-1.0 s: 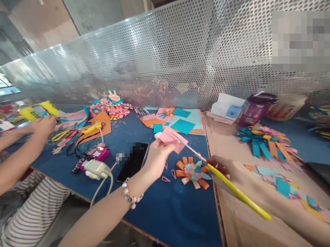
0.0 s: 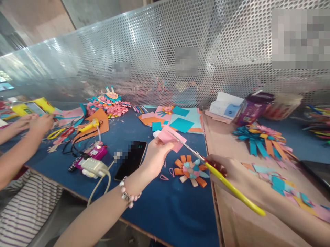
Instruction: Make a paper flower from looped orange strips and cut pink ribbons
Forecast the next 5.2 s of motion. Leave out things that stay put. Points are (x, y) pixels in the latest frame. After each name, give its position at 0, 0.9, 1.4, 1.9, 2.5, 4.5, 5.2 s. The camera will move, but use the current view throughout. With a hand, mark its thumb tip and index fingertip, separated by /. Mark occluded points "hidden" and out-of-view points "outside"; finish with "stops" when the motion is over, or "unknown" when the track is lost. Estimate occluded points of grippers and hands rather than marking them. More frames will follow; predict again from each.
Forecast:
left hand: (176, 143)/(175, 135) (177, 143)/(176, 136) (176, 139)/(176, 136) (173, 135)/(175, 135) (175, 139)/(179, 142) unknown
right hand: (206, 170)/(208, 172) (209, 171)/(216, 177) (209, 169)/(213, 175) (210, 170)/(214, 175) (210, 170)/(213, 175) (202, 171)/(212, 178) (198, 173)/(207, 174)

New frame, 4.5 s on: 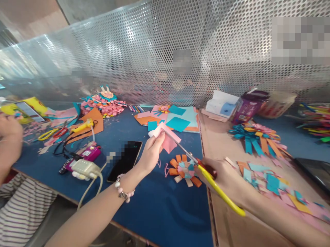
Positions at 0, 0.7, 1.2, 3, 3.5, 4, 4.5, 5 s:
yellow and red handled scissors: (202, 169) (200, 167) (202, 167) hidden (206, 154) (211, 150) (213, 151) (211, 148)
pink paper square: hidden (169, 144) (171, 146) (157, 154) stops
pink paper ribbon strip: hidden (172, 133) (174, 136) (164, 139) (165, 137) (192, 157) (191, 162) (192, 155)
right hand: (196, 171)/(207, 178) (192, 173)/(201, 173) (193, 169)/(205, 175) unknown

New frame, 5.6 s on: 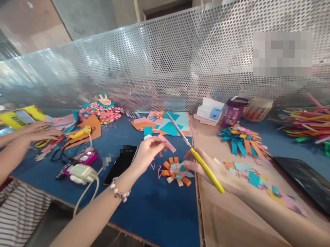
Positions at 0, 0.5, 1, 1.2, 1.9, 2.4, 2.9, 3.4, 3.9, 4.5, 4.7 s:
yellow and red handled scissors: (195, 153) (194, 161) (192, 165) (192, 166) (191, 167) (192, 167) (191, 168) (191, 168) (191, 168) (191, 170) (193, 171)
pink paper ribbon strip: (167, 143) (152, 132) (152, 135) (152, 135) (153, 137) stops
left hand: (167, 142)/(167, 145) (152, 133)/(152, 133) (154, 135)/(159, 136) (153, 136)/(158, 137) (155, 136)/(160, 137) stops
right hand: (182, 161)/(190, 160) (186, 159)/(197, 174) (182, 164)/(190, 177) (181, 167)/(189, 177) (182, 168)/(190, 178) (182, 168)/(190, 178) (182, 169)/(192, 177) (183, 169)/(193, 177) stops

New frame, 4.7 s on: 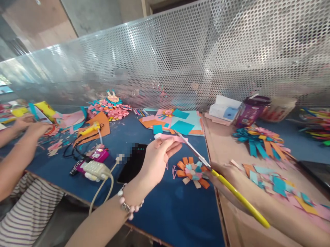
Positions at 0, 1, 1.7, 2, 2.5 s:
yellow and red handled scissors: (215, 174) (222, 181) (225, 182) stops
pink paper ribbon strip: (172, 138) (179, 142) (181, 143) stops
left hand: (174, 138)/(178, 138) (180, 142)/(184, 143) (182, 143)/(186, 146) stops
right hand: (205, 171)/(215, 183) (214, 180)/(223, 191) (218, 183)/(228, 194) stops

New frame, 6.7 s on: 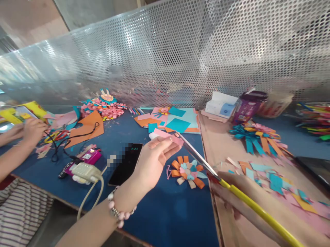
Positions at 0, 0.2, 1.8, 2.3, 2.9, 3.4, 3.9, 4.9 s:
yellow and red handled scissors: (224, 183) (223, 186) (220, 188) (220, 188) (219, 188) (219, 187) (216, 186) (216, 186)
right hand: (216, 180)/(212, 176) (218, 183)/(212, 174) (204, 184)/(214, 202) unknown

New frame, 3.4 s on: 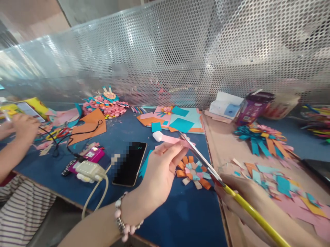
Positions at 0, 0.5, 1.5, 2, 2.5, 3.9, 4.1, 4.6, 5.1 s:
yellow and red handled scissors: (228, 189) (225, 188) (226, 188) (228, 190) (225, 187) hidden (218, 157) stops
pink paper ribbon strip: (177, 141) (178, 140) (178, 141) (180, 140) (173, 136) (147, 156) (148, 157) (142, 149) (141, 146)
left hand: (181, 144)/(183, 143) (182, 143)/(184, 143) (182, 143)/(185, 142) (184, 143)/(187, 142) (178, 138)/(181, 138) (146, 158)/(149, 150) (145, 158)/(148, 151) (141, 150)/(144, 144) (141, 149)/(145, 142)
right hand: (211, 184)/(223, 201) (210, 184)/(225, 199) (214, 187)/(233, 202) (212, 186)/(230, 205) (211, 185)/(221, 196) unknown

